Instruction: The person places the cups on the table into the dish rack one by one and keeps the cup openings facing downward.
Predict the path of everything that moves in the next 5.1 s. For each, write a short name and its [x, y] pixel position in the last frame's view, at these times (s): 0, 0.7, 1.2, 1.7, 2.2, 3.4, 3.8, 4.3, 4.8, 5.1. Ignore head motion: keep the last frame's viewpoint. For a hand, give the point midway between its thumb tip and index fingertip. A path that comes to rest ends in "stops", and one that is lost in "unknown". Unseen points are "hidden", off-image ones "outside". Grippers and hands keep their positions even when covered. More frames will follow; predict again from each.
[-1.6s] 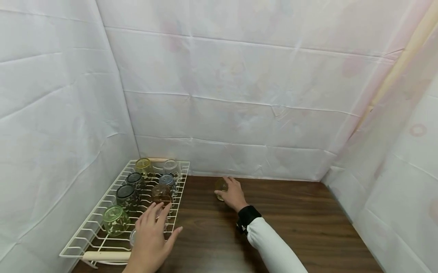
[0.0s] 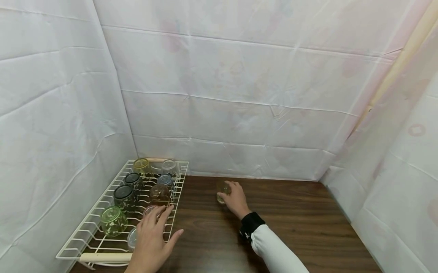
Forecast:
pale yellow glass tumbler: [223, 192] [222, 190] [228, 188] [240, 191] [238, 193] [220, 206] [217, 209] [197, 209] [144, 214] [108, 229]
left hand: [175, 220] [180, 219] [182, 219] [184, 218] [186, 217] [214, 207] [213, 208] [193, 207] [137, 211] [102, 219]
right hand: [220, 188] [225, 187] [234, 187] [245, 193] [243, 194] [225, 205] [222, 207] [226, 202] [244, 198] [252, 199]

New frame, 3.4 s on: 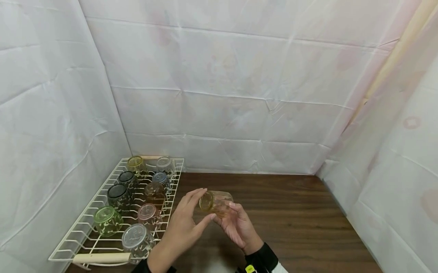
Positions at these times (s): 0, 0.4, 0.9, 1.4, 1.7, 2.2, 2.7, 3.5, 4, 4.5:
pale yellow glass tumbler: [216, 202] [213, 205] [192, 206] [138, 213] [101, 229] [92, 237] [89, 236] [92, 238] [92, 242] [92, 244]
left hand: [210, 204] [208, 205] [188, 205] [131, 211] [94, 220] [83, 227] [82, 227] [85, 230] [87, 237] [87, 238]
right hand: [220, 201] [218, 204] [222, 199] [240, 194] [248, 194] [251, 195] [253, 196] [255, 197] [255, 200] [257, 201]

